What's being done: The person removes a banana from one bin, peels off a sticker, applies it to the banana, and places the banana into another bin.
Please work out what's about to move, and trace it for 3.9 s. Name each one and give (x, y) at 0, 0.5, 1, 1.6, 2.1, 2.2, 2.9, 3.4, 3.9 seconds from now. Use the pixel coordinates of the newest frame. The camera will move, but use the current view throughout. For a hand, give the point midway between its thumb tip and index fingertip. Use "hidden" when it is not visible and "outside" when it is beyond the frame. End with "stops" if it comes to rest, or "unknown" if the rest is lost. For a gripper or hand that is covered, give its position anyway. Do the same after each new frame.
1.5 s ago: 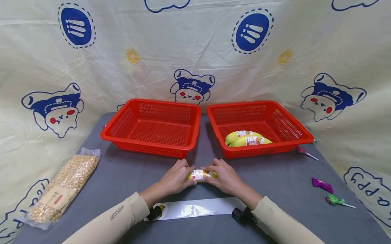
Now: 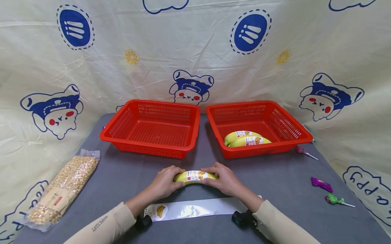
yellow banana with sticker: (199, 176) (199, 177) (199, 177) (200, 177) (230, 136) (237, 130) (248, 123) (255, 131) (242, 134)
left hand: (192, 177) (192, 177) (192, 177) (192, 176) (218, 140) (224, 134) (240, 130) (247, 136) (242, 139)
right hand: (209, 174) (246, 156) (265, 148) stops

